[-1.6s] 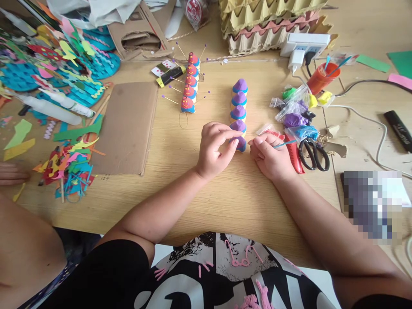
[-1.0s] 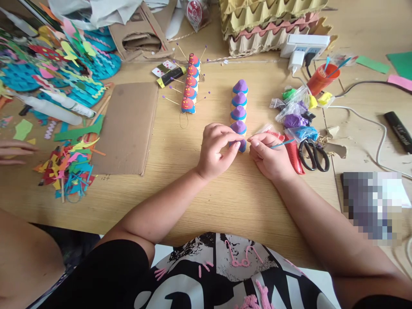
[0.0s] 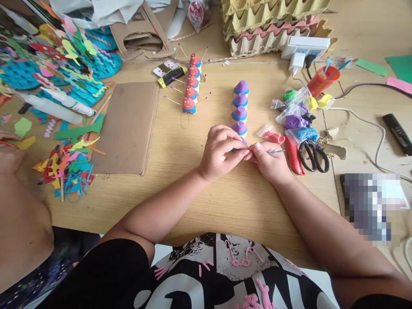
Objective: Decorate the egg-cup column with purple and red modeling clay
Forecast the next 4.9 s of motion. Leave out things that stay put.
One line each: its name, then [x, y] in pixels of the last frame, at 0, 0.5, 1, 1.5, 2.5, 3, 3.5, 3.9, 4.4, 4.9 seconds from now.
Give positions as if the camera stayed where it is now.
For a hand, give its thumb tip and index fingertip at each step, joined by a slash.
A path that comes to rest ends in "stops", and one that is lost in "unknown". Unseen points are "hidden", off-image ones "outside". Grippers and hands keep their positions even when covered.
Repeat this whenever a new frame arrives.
thin blue sculpting tool: [276, 149] [272, 151] [275, 150] [280, 145] [272, 150] [271, 149] [273, 148] [277, 145] [279, 144] [281, 143]
left hand: [250, 150]/[246, 149] [247, 146]/[246, 144] [245, 144]/[245, 145] [242, 142]/[243, 137] [250, 149]/[245, 148] [247, 145]/[244, 146] [245, 145]/[246, 144] [243, 143]/[244, 137] [239, 139]/[242, 136] [239, 139]/[241, 137]

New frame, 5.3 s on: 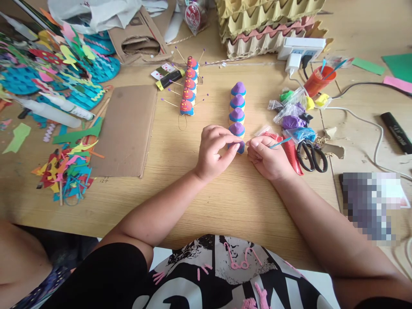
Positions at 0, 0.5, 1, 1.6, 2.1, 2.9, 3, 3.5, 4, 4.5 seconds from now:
thin blue sculpting tool: [277, 143] [267, 151] [266, 151] [270, 147] [273, 146] [276, 143] [276, 143] [273, 146] [270, 148] [268, 148]
left hand: [237, 142]/[240, 141] [246, 149]/[244, 146] [245, 149]/[243, 150] [238, 143]/[242, 140] [238, 143]/[242, 141] [237, 142]/[241, 141] [237, 142]/[241, 141] [240, 144]/[243, 144] [245, 149]/[244, 145] [244, 147]/[244, 146]
right hand: [253, 139]/[249, 147] [245, 143]/[251, 162] [246, 142]/[253, 163] [247, 143]/[245, 150] [246, 144]/[247, 146] [249, 141]/[252, 145] [251, 138]/[252, 147] [250, 138]/[247, 150] [247, 141]/[246, 153] [247, 142]/[244, 155]

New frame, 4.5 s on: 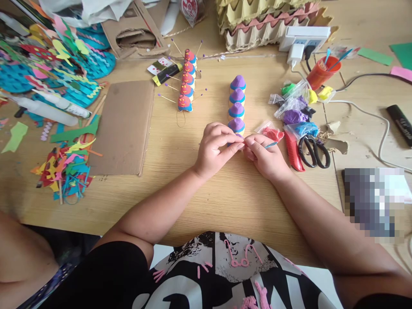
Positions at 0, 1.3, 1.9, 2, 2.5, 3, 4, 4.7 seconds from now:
purple and blue egg-cup column: [237, 112] [237, 112] [237, 112] [237, 112] [237, 112] [237, 112] [237, 112] [238, 123]
thin blue sculpting tool: [269, 144] [271, 144] [272, 144] [272, 144] [269, 146] [267, 146] [265, 146] [278, 141]
left hand: [244, 143]/[244, 142] [242, 142]/[244, 141] [243, 143]/[246, 142] [243, 143]/[245, 142] [241, 141]/[242, 140] [242, 141]/[241, 143] [232, 130]/[230, 133] [236, 137]/[237, 138]
right hand: [247, 137]/[244, 151] [245, 142]/[244, 149] [245, 141]/[246, 150] [245, 141]/[246, 150] [243, 142]/[239, 147] [243, 141]/[239, 147] [249, 134]/[244, 141] [263, 125]/[254, 134]

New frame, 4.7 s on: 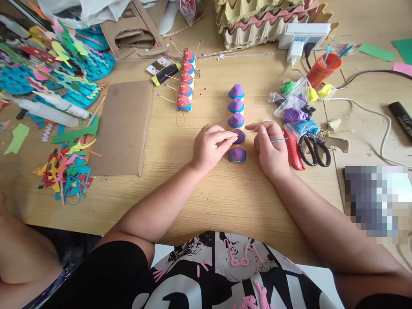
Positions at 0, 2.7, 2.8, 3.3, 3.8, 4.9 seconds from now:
thin blue sculpting tool: [277, 140] hidden [271, 140] [271, 144] [266, 150] [265, 152]
left hand: [235, 137]/[236, 137] [236, 138]/[234, 127] [236, 137]/[233, 126] [234, 133]/[235, 131] [240, 138]/[242, 136] [241, 139]/[242, 139]

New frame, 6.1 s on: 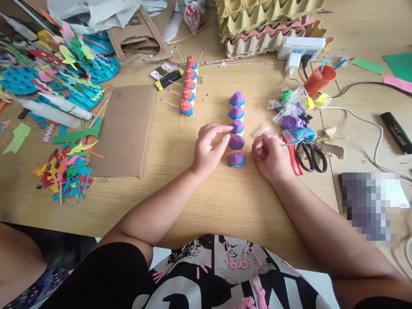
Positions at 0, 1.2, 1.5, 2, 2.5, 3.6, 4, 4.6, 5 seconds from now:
thin blue sculpting tool: [288, 143] [284, 143] [283, 143] [268, 153] [268, 154] [283, 144] [281, 145] stops
left hand: [229, 134]/[231, 130] [227, 133]/[229, 131] [228, 134]/[231, 132] [244, 148]/[243, 144] [242, 145]/[241, 146] [234, 139]/[235, 135] stops
right hand: [265, 128]/[259, 147] [260, 129]/[254, 146] [260, 130]/[252, 146] [244, 142]/[246, 158] [243, 146]/[243, 157] [258, 133]/[257, 148] [260, 131]/[256, 149] [257, 133]/[253, 150] [257, 133]/[251, 150]

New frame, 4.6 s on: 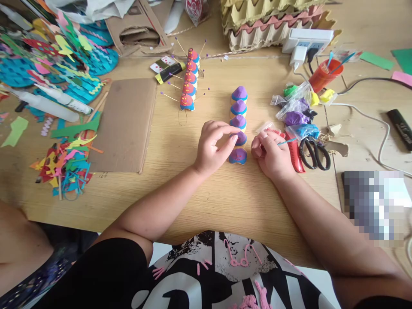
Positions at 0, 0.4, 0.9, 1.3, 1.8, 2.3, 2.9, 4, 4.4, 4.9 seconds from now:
thin blue sculpting tool: [285, 142] [284, 142] [281, 142] [272, 151] [272, 147] [278, 145] [275, 147] [272, 150] [275, 148] [277, 147]
left hand: [238, 134]/[239, 132] [236, 133]/[238, 131] [239, 136]/[241, 134] [247, 147]/[247, 143] [245, 142]/[245, 144] [245, 142]/[246, 141] [247, 144]/[246, 144] [246, 143]/[245, 144] [247, 146]/[248, 142] [245, 146]/[253, 143]
right hand: [261, 128]/[255, 146] [261, 128]/[254, 146] [259, 131]/[251, 150] [251, 139]/[245, 158] [249, 139]/[247, 152] [250, 138]/[251, 148] [249, 141]/[250, 150] stops

